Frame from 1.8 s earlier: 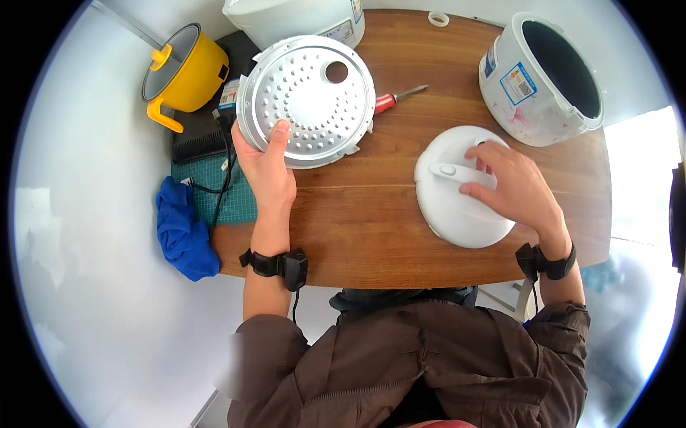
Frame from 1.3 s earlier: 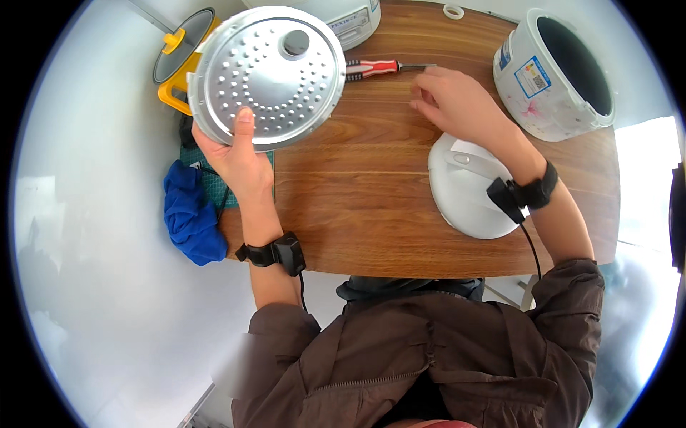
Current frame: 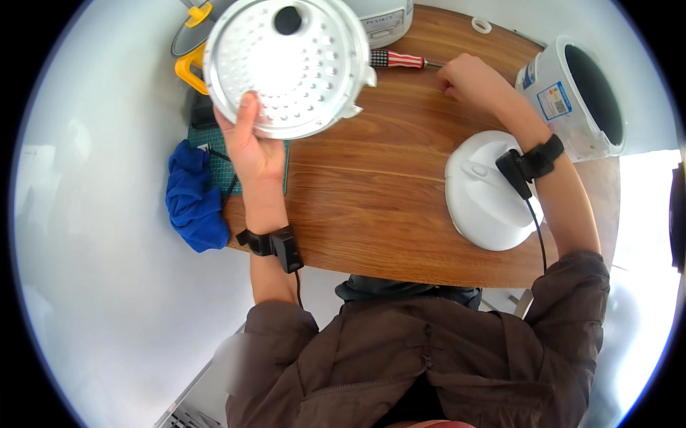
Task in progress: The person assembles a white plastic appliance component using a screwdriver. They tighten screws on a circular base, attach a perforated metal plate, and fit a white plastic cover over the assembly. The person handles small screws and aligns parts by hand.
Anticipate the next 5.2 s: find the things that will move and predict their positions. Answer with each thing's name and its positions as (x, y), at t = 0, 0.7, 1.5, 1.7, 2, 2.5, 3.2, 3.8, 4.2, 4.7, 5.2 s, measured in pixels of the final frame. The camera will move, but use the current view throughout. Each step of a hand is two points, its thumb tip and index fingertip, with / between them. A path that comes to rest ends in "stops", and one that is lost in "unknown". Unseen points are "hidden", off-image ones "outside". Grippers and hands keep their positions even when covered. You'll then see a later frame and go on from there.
perforated metal plate on white circular base: (287, 66) (239, 71) (257, 68) (267, 66) (274, 66) (285, 68) (316, 72) (355, 83) (380, 97) (388, 97) (393, 104)
small white plastic ring cap: hidden (333, 71) (412, 101) (443, 98) (442, 92) (442, 80) (406, 122) stops
left hand: (251, 97)/(227, 81) (209, 112)/(198, 101) (224, 106)/(210, 93) (233, 102)/(217, 87) unknown
right hand: (454, 88)/(447, 84) (366, 81)/(353, 75) (426, 104)/(410, 90) (455, 103)/(441, 92) (462, 99)/(453, 91) (444, 96)/(436, 78) (464, 88)/(461, 84) (449, 97)/(444, 93) (474, 90)/(472, 84) (505, 166)/(503, 163) (530, 169)/(529, 163)

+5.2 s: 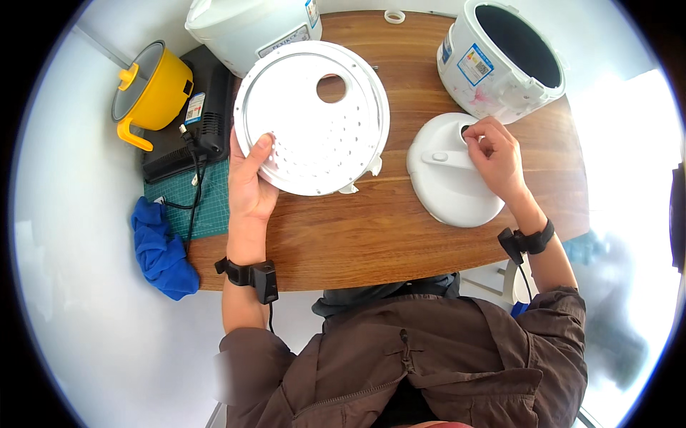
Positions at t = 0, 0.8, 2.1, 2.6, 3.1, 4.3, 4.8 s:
perforated metal plate on white circular base: (312, 118) (369, 192) stops
left hand: (268, 137)/(256, 110) (337, 185)/(335, 147) (344, 182)/(340, 150) stops
right hand: (472, 141)/(470, 136) (452, 136)/(452, 130) (412, 146)/(411, 140) (410, 147)/(408, 131) (408, 146)/(404, 137) (410, 144)/(404, 134) (372, 76)/(375, 62)

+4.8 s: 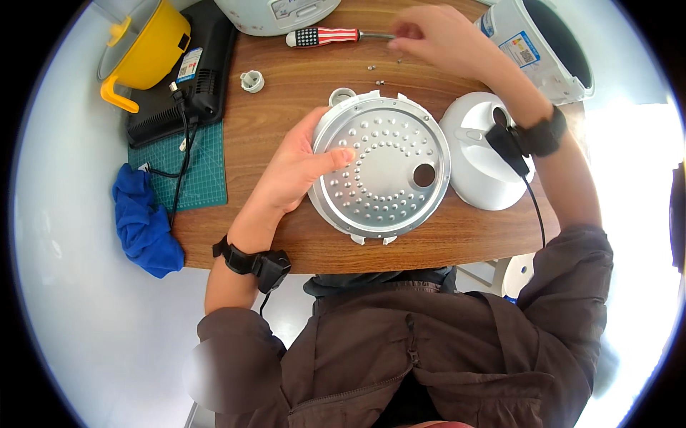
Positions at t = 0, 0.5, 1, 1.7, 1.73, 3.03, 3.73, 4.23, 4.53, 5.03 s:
stars-and-stripes screwdriver: (336, 35) (342, 39) (511, 53) (496, 114) (495, 114) (480, 103) (470, 107) (471, 103) (475, 98) (478, 99)
right hand: (395, 43)/(398, 30) (351, 41)/(337, 18) (498, 59)/outside (475, 118)/(559, 90) (476, 118)/(560, 90) (502, 106)/(491, 73) (498, 94)/(477, 45) (497, 90)/(483, 46) stops

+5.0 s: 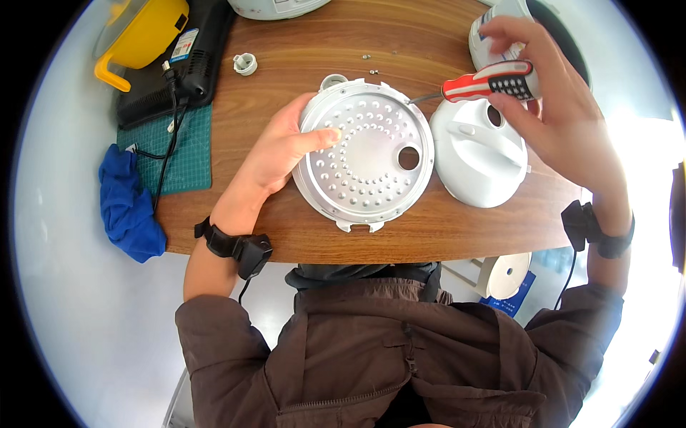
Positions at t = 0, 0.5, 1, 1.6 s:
right hand: (498, 85)/(487, 36) (496, 94)/(490, 50) (493, 95)/(487, 53) (492, 73)/(506, 68)

